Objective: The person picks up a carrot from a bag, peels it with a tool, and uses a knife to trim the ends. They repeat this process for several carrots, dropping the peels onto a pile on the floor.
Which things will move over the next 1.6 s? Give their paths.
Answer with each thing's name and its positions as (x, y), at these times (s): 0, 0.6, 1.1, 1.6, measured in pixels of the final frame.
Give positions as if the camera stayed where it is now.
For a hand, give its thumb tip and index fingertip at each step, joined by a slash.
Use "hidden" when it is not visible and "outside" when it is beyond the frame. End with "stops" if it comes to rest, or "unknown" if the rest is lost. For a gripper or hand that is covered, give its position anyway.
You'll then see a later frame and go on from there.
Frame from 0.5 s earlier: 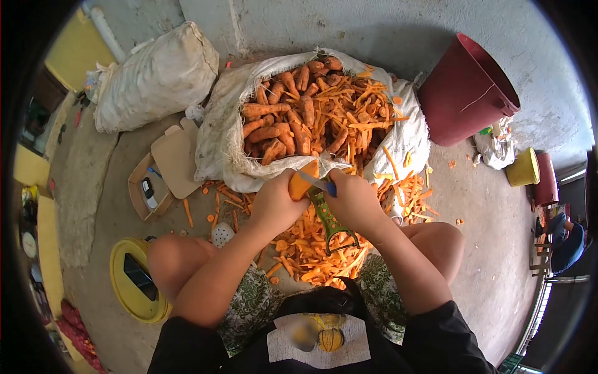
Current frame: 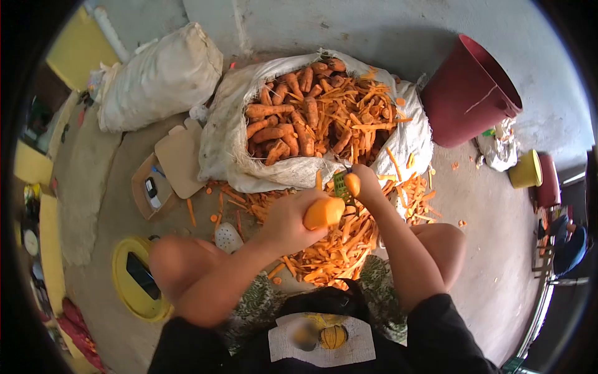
peeled carrot: (323, 213) (309, 198) (316, 201) (306, 184)
blue-handled knife: (328, 209) (330, 235) (337, 174) (329, 182)
green vegetable peeler: (343, 191) (321, 227) (337, 218) (340, 219)
left hand: (322, 220)/(322, 199) (319, 204)/(315, 174) (316, 219)/(314, 195) (318, 203)/(313, 189)
right hand: (341, 179)/(346, 181) (304, 195)/(296, 186) (324, 172)/(331, 176) (335, 187)/(340, 182)

